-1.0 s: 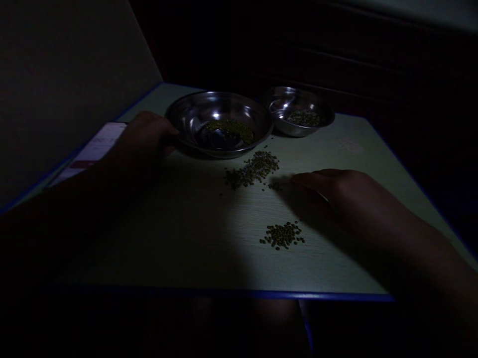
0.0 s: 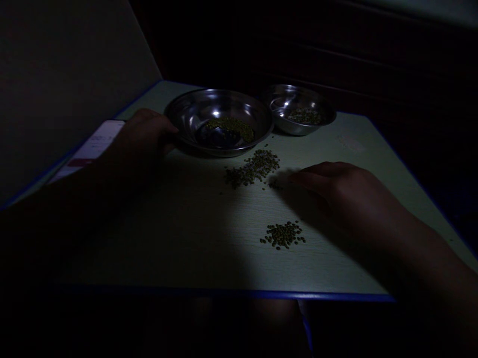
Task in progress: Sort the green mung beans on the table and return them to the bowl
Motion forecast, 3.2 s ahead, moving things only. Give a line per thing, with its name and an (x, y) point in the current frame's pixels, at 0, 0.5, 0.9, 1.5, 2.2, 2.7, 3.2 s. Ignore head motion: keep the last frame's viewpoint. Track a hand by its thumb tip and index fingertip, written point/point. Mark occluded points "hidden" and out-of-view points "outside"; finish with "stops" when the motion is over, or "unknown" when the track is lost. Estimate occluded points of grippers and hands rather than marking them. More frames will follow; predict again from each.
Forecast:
right hand: (306, 192)/(286, 183) (309, 190)/(294, 185) (303, 189)/(289, 181) (302, 182)/(291, 175) (296, 185)/(287, 178) (292, 188)/(282, 178) (297, 192)/(287, 184)

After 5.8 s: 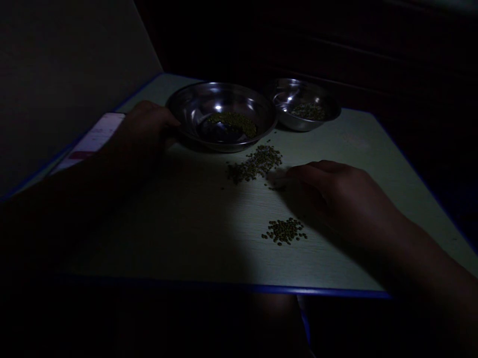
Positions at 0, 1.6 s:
right hand: (300, 191)/(286, 180) (313, 201)/(289, 191)

